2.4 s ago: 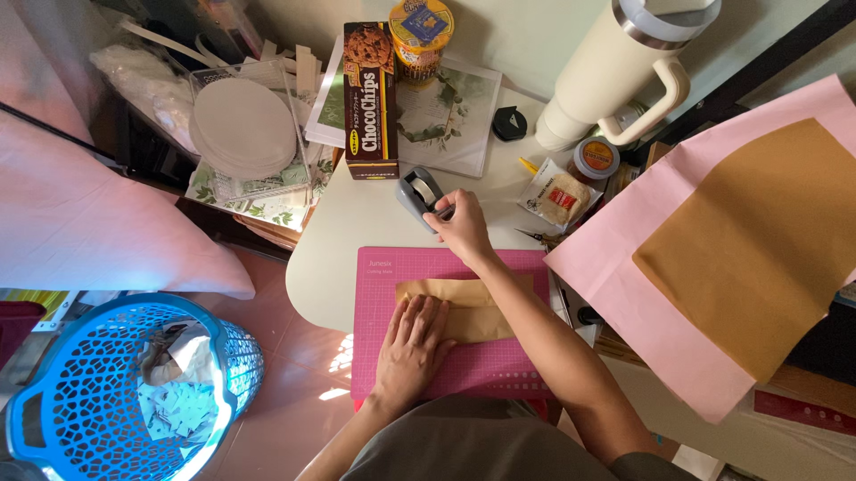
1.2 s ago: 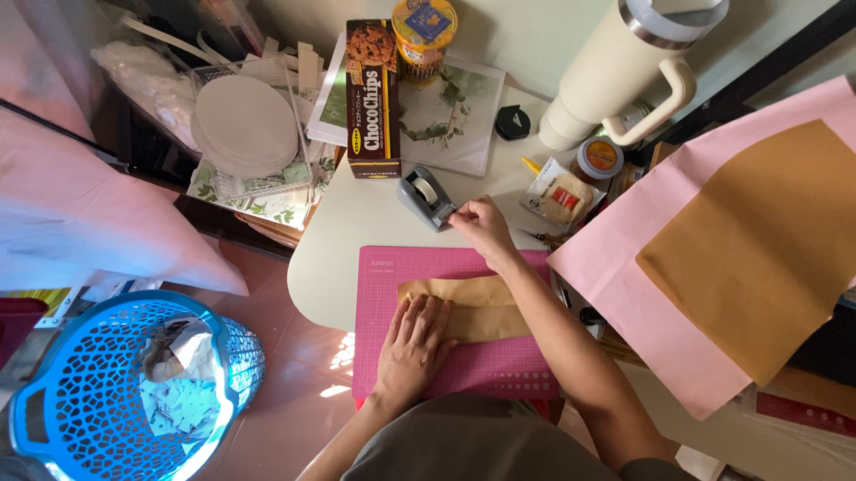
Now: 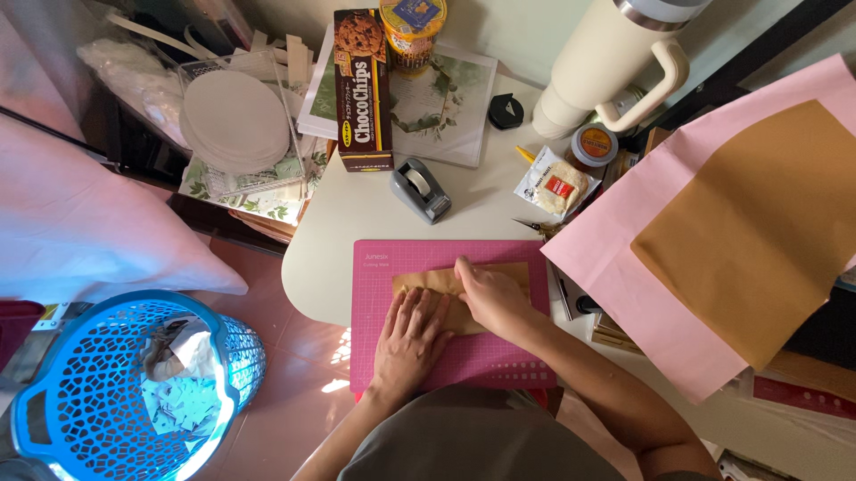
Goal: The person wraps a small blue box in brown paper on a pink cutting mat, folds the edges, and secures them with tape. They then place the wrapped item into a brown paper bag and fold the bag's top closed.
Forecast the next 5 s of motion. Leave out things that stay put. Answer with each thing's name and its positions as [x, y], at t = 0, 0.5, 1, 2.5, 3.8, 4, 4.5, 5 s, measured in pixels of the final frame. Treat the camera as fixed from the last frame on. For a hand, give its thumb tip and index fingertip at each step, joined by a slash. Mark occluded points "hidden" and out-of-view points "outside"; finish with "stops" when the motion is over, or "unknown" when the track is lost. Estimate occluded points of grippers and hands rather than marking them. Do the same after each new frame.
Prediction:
left hand: [450, 331]/[445, 295] [453, 330]/[445, 294] [444, 326]/[445, 295] [402, 292]/[408, 285] [410, 289]/[410, 281] [416, 294]/[408, 281] [409, 286]/[409, 280] [396, 307]/[406, 294]
right hand: [461, 295]/[462, 277] [465, 297]/[484, 276] [479, 289]/[485, 258] [520, 276]/[515, 275] [517, 278]/[521, 274] [516, 278]/[521, 274] [515, 280]/[521, 278] [529, 294]/[524, 289]

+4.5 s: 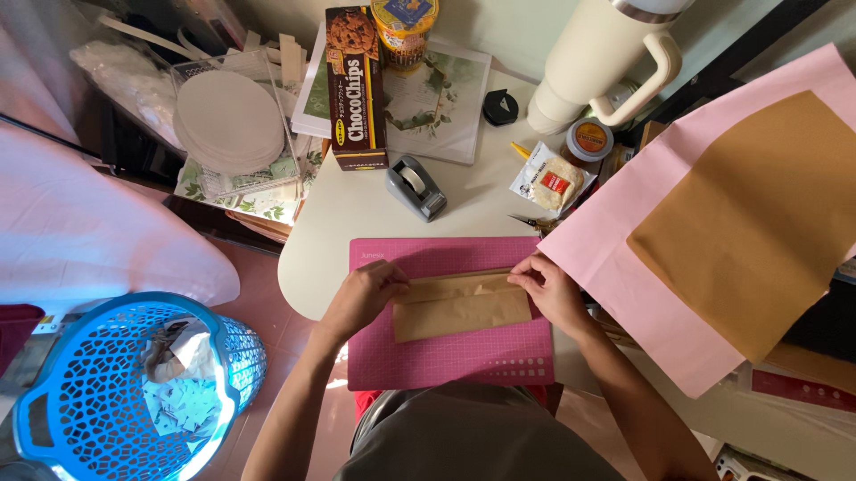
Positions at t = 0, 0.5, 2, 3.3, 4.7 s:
left hand: [403, 286]/[403, 280] [390, 308]/[400, 294] [453, 341]/[446, 297] [452, 339]/[445, 299] [463, 341]/[448, 299]
right hand: [509, 277]/[515, 276] [524, 291]/[518, 286] [505, 312]/[496, 296] [507, 307]/[503, 292] [519, 313]/[502, 290]

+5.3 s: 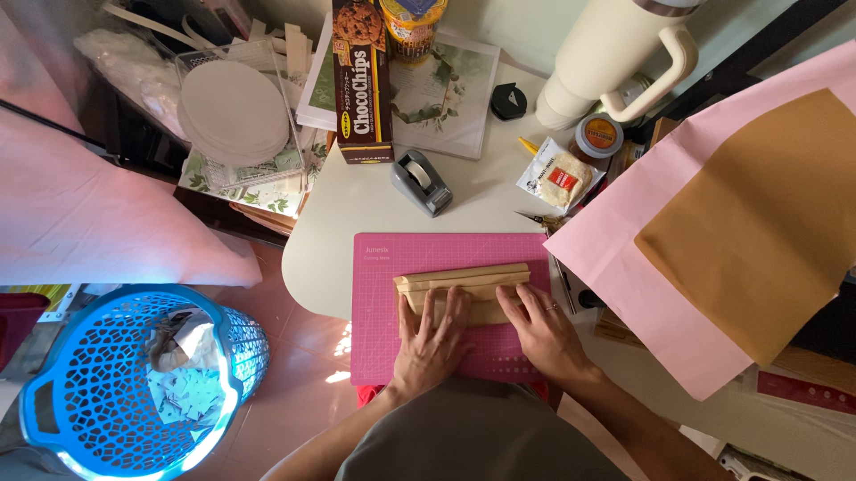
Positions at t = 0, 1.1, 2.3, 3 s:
left hand: [476, 344]/[470, 299] [477, 343]/[471, 294] [425, 310]/[433, 281] [503, 330]/[494, 275]
right hand: [523, 315]/[503, 289] [483, 305]/[503, 260] [499, 295]/[514, 256] [496, 302]/[515, 259]

